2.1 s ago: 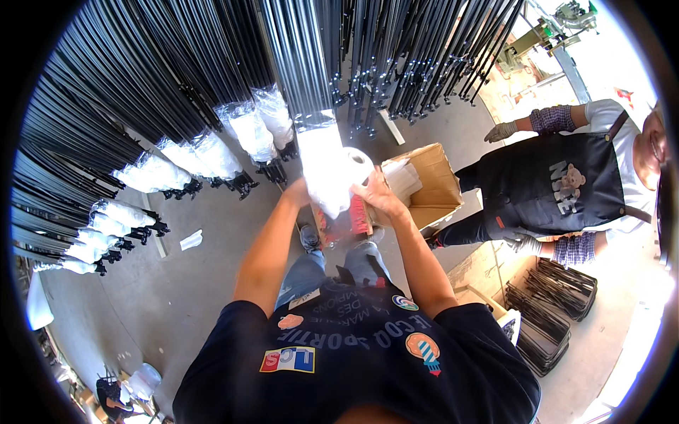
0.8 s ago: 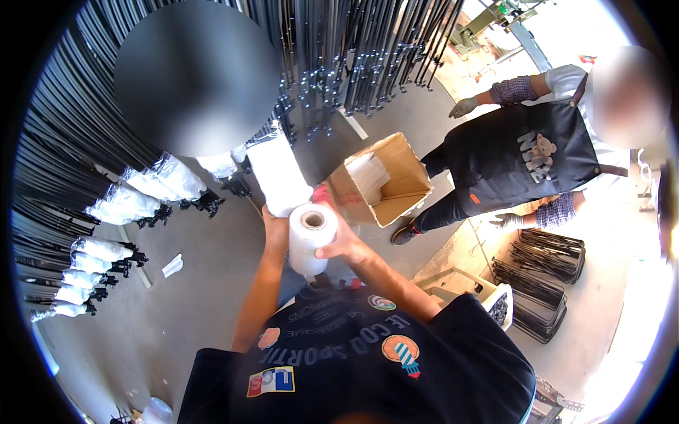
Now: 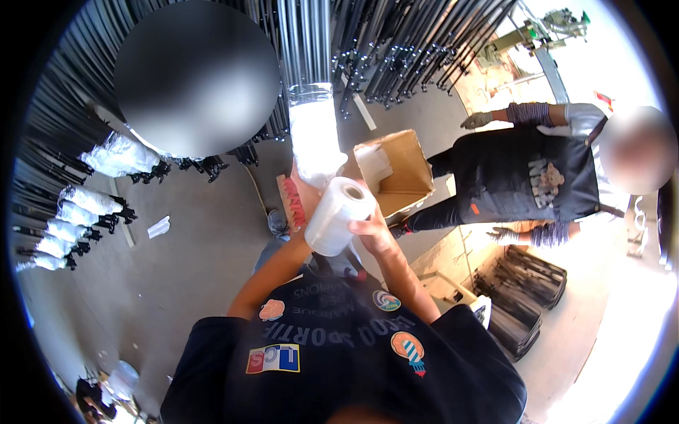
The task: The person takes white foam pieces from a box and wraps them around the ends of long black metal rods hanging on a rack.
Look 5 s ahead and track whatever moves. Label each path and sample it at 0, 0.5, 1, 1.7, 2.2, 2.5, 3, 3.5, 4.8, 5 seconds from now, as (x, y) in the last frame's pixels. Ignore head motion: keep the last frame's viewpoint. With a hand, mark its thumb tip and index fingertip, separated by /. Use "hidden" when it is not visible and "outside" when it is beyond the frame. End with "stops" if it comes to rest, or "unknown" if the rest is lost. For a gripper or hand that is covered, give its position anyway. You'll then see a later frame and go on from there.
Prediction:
roll of clear stretch film: (338, 216) (350, 214) (344, 259) (337, 179) (333, 173) (362, 202) (335, 249) (356, 234) (339, 219) (324, 194)
bundle of black metal rods with wrapped end: (309, 79) (311, 84) (309, 71) (284, 63) (285, 67) (269, 65) (267, 29) stops
left hand: (339, 177)/(322, 160) (341, 179)/(316, 163) (320, 170)/(306, 158) (294, 154)/(283, 137) (309, 169)/(278, 138) (285, 167)/(270, 150) (321, 238)/(321, 236) (353, 214)/(351, 214) (311, 202)/(289, 199) (310, 206)/(293, 199)
right hand: (355, 224)/(345, 186) (377, 219)/(353, 184) (374, 244)/(330, 215) (366, 163)/(316, 152) (367, 156)/(313, 152) (383, 186)/(358, 183) (336, 229)/(330, 238) (361, 223)/(357, 229) (339, 218)/(344, 217) (322, 207)/(330, 199)

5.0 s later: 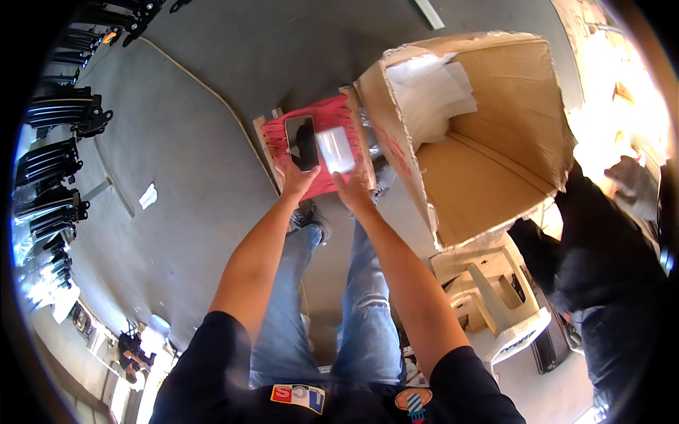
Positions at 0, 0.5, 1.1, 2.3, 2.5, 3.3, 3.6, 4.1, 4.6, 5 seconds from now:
roll of clear stretch film: (335, 151) (322, 153) stops
white foam sheet: hidden hidden hidden (448, 72) (448, 72) (433, 95) (437, 89) (439, 79) (549, 415) hidden
left hand: (314, 168)/(287, 155) outside/(380, 423) unknown

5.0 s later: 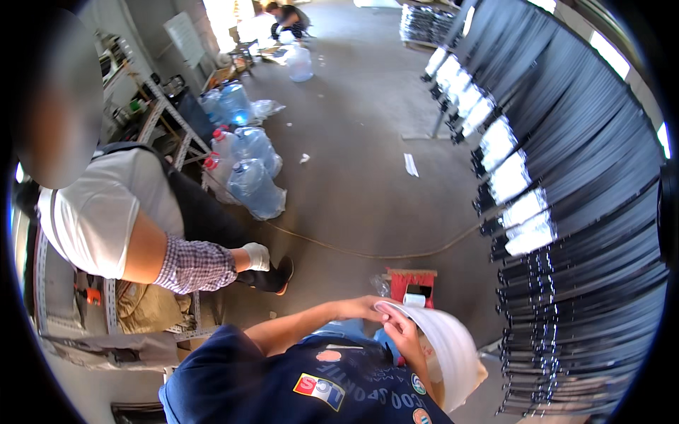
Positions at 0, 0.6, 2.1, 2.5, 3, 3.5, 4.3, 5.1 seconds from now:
white foam sheet: (446, 341) (468, 308) (546, 288) (521, 164) (488, 221) (520, 114) (467, 257) (458, 283)
left hand: (388, 320)/(400, 307) (428, 299)/(432, 292) (583, 250)/(587, 240) (500, 224)/(501, 218) (478, 209)/(479, 200) (510, 114)/(493, 94) (465, 265)/(468, 268) (466, 285)/(467, 290)
right hand: (385, 326)/(382, 307) (438, 319)/(440, 301) (561, 267)/(561, 265) (527, 126)/(522, 120) (489, 177)/(496, 159) (536, 105)/(534, 72) (489, 256)/(489, 244) (503, 275)/(494, 268)

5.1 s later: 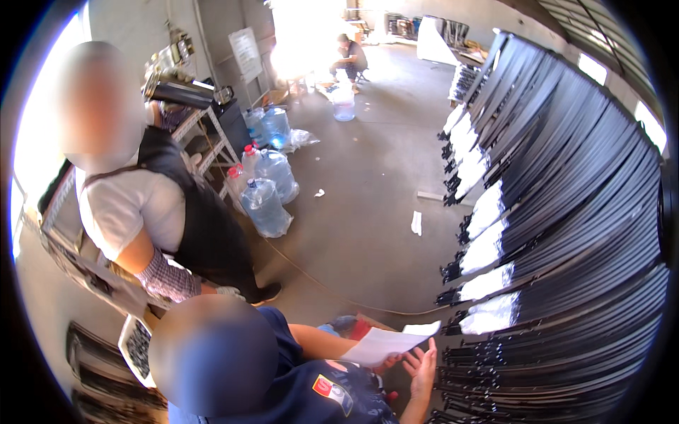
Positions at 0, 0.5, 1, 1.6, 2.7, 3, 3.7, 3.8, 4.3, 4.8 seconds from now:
white foam sheet: (387, 342) (414, 349) (408, 362) (419, 337) (408, 335) (427, 329) (464, 350) (459, 357) (479, 368) (473, 363)
left hand: (399, 348)/(399, 354) (405, 352)/(402, 352) (405, 353)/(404, 357) (421, 322)/(424, 316) (416, 337)/(417, 345) (430, 336)/(432, 342) (456, 348)/(455, 370) (457, 353)/(456, 373) (444, 348)/(444, 358) (451, 360)/(441, 367)
right hand: (434, 349)/(432, 340) (439, 360)/(436, 350) (429, 365)/(423, 359) (421, 377)/(425, 350) (400, 365)/(415, 348) (413, 355)/(431, 339) (437, 368)/(442, 360) (442, 368)/(443, 360) (446, 371)/(448, 362) (443, 372)/(447, 365)

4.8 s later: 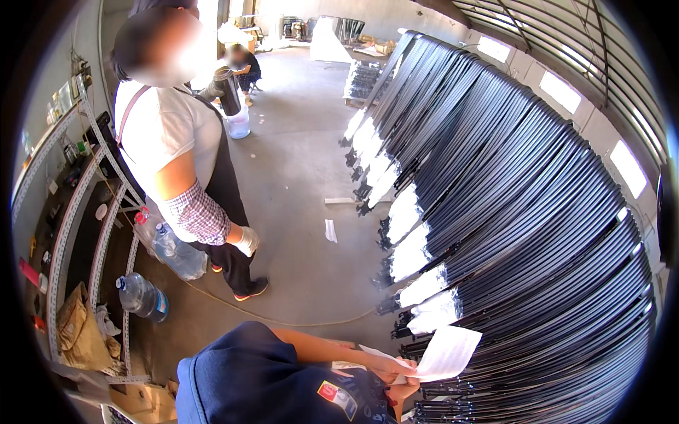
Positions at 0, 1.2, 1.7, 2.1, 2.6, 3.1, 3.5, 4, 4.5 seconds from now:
white foam sheet: (435, 358) (426, 356) (410, 285) (384, 270) (377, 320) (401, 133) (404, 79) (399, 267) (399, 334)
left hand: (413, 362)/(407, 370) (409, 367)/(407, 372) (395, 297)/(412, 302) (370, 270)/(389, 267) (371, 342)/(383, 330) (395, 96)/(392, 86) (397, 60)/(384, 33) (382, 285)/(390, 254) (389, 338)/(399, 326)
right hand: (412, 376)/(412, 368) (407, 376)/(405, 367) (392, 323)/(402, 301) (385, 325)/(404, 303) (367, 346)/(371, 331) (418, 267)/(442, 220) (406, 217)/(425, 143) (412, 333)/(424, 303) (394, 370)/(391, 365)

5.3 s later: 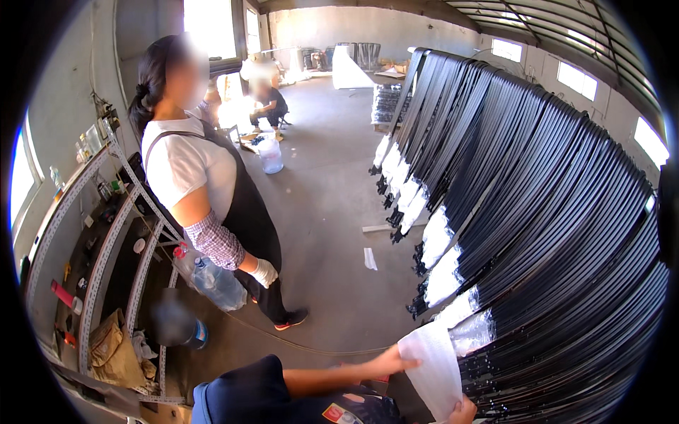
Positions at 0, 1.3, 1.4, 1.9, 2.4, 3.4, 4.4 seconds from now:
white foam sheet: (435, 371) (421, 383) (420, 385) (415, 389) (417, 392) (427, 388) outside
left hand: (420, 360)/(425, 353) (410, 346)/(412, 346) (413, 352)/(414, 350) (411, 364)/(416, 359) (411, 369)/(415, 366) (419, 350)/(427, 353) (500, 355)/(509, 326)
right hand: (456, 410)/(455, 398) (446, 412)/(447, 405) (444, 415)/(446, 407) (439, 418)/(441, 413) (439, 421)/(440, 420) (449, 422)/(450, 414) outside

